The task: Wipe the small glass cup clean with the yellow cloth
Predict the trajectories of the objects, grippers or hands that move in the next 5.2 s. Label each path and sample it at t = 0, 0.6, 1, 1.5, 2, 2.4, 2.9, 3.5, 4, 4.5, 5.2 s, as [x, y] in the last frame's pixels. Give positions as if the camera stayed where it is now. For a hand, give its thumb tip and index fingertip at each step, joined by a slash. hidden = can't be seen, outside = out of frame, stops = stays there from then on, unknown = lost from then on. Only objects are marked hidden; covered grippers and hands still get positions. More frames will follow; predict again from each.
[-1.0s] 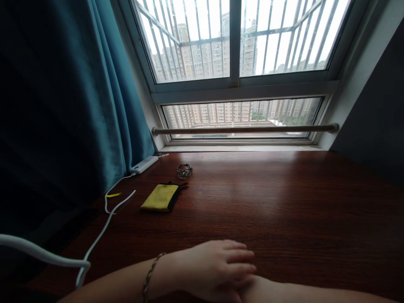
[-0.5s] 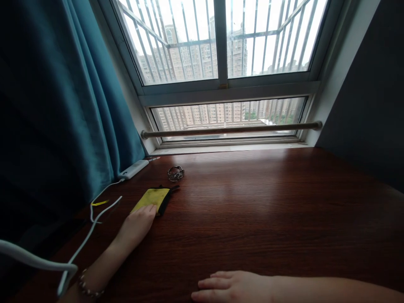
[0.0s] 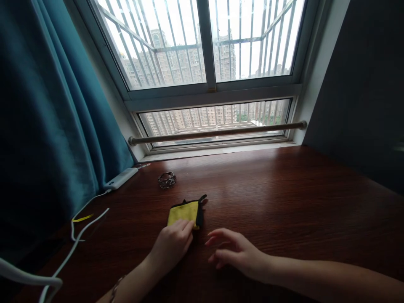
yellow cloth with black trim: [186, 215] [240, 203] [240, 201] [240, 203] [237, 198] [233, 197] [232, 199] [231, 201] [232, 201] [238, 201] [232, 201]
small glass cup: [167, 180] [167, 180] [167, 180] [168, 177] [219, 191] [222, 193] [225, 192] [221, 191] [223, 192] [228, 197] [223, 194]
left hand: [188, 230]/[193, 227] [223, 199]/[224, 187] [176, 177]/[154, 171] [177, 180]/[162, 174] [230, 204]/[214, 180] [231, 210]/[221, 182] [231, 209]/[221, 183] [229, 206]/[219, 184] [230, 209]/[224, 185] [228, 217]/[223, 182] [232, 212]/[221, 183]
right hand: [217, 258]/[210, 239] [251, 202]/[251, 191] [253, 203]/[255, 195] [255, 204]/[254, 197] [242, 186]/[238, 188] [234, 191]/[229, 185] unknown

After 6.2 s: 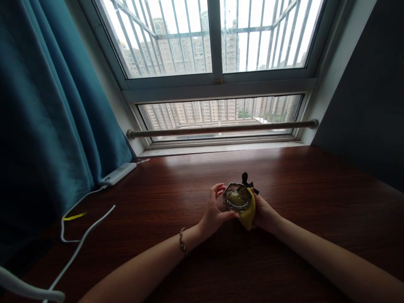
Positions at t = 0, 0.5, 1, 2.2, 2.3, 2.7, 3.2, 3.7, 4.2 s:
yellow cloth with black trim: [249, 210] [246, 217] [246, 215] [245, 216] [245, 218] [251, 214] [246, 220] [245, 217] hidden
left hand: [238, 215]/[222, 185] [239, 220]/[232, 185] [233, 210]/[237, 194] [238, 217]/[232, 189] [239, 220]/[232, 189] [236, 217]/[235, 193] [229, 207]/[231, 188] [229, 197]/[235, 192] [228, 199]/[230, 186]
right hand: [249, 188]/[237, 189] [245, 201]/[235, 196] [247, 192]/[235, 193] [244, 197]/[235, 196] [242, 201]/[235, 196] [247, 190]/[239, 195] [244, 209]/[233, 198] [243, 201]/[237, 196] unknown

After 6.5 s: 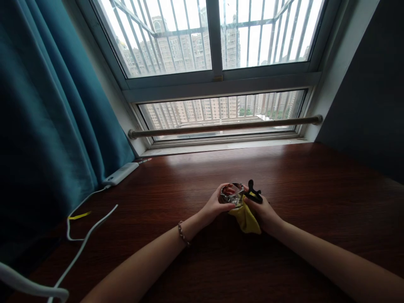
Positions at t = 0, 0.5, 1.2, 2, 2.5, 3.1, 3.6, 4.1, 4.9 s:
left hand: [235, 206]/[232, 186] [235, 206]/[230, 191] [231, 197]/[230, 187] [234, 204]/[231, 189] [238, 212]/[231, 185] [236, 211]/[232, 186] [236, 205]/[236, 187] [241, 212]/[226, 185] [236, 212]/[232, 187]
right hand: [244, 198]/[241, 186] [248, 189]/[240, 193] [249, 188]/[241, 188] [248, 192]/[242, 188] [238, 205]/[241, 189] [250, 188]/[246, 192] [242, 200]/[242, 192] [236, 209]/[239, 193] [248, 190]/[238, 193]

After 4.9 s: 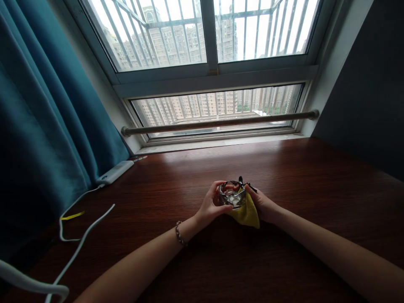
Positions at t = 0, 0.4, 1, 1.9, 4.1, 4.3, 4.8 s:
yellow cloth with black trim: [248, 211] [247, 214] [242, 216] [243, 221] [239, 188] [245, 188] [249, 190]
left hand: [232, 208]/[228, 183] [227, 202]/[231, 182] [227, 195]/[229, 178] [223, 192]/[233, 191] unknown
right hand: [243, 186]/[234, 190] [243, 193]/[233, 193] [239, 200]/[230, 189] [233, 200]/[232, 204] [229, 215]/[228, 194] [225, 221]/[233, 206] [230, 219]/[228, 208]

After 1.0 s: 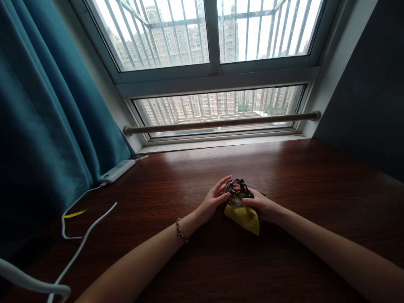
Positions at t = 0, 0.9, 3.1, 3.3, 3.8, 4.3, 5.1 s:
yellow cloth with black trim: [244, 215] [245, 221] [241, 187] [247, 188] [251, 190] stops
small glass cup: [236, 192] [231, 195] hidden hidden [227, 197] [228, 198] [231, 195]
left hand: [229, 195]/[231, 178] [225, 192]/[235, 191] unknown
right hand: [241, 200]/[231, 189] [235, 199]/[234, 204] [231, 214]/[230, 193] [227, 220]/[235, 206] [233, 219]/[230, 208] [227, 230]/[234, 211] [242, 193]/[230, 194]

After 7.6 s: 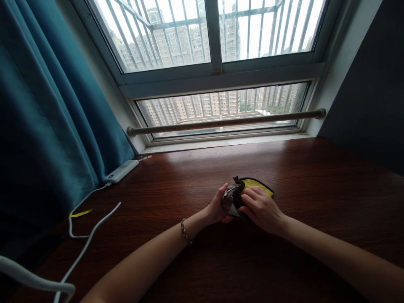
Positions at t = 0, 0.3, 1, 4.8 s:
small glass cup: [230, 200] [232, 198] [234, 191] [228, 205]
right hand: [240, 208]/[242, 206] [243, 202]/[236, 194] unknown

